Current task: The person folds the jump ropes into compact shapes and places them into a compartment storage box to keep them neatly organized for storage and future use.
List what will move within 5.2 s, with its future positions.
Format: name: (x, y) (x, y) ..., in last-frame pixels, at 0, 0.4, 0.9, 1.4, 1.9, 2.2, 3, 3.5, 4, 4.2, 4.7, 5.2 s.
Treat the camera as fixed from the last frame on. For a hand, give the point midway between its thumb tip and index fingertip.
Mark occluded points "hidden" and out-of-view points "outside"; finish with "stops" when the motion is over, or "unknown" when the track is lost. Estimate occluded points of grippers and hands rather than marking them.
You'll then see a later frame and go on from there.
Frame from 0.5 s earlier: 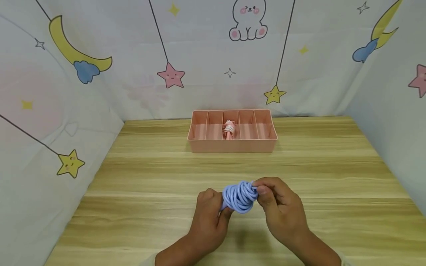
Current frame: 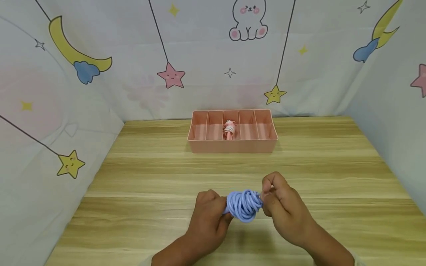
blue coiled jump rope: (242, 206) (239, 201) (241, 204) (238, 205) (237, 204) (238, 208) (240, 204) (241, 200) (238, 194) (241, 197) (244, 198) (246, 193)
right hand: (257, 192) (259, 191) (258, 191) (253, 190) (250, 188) (250, 190) (255, 191) (258, 191) (262, 172) (263, 170) (261, 171) (262, 167)

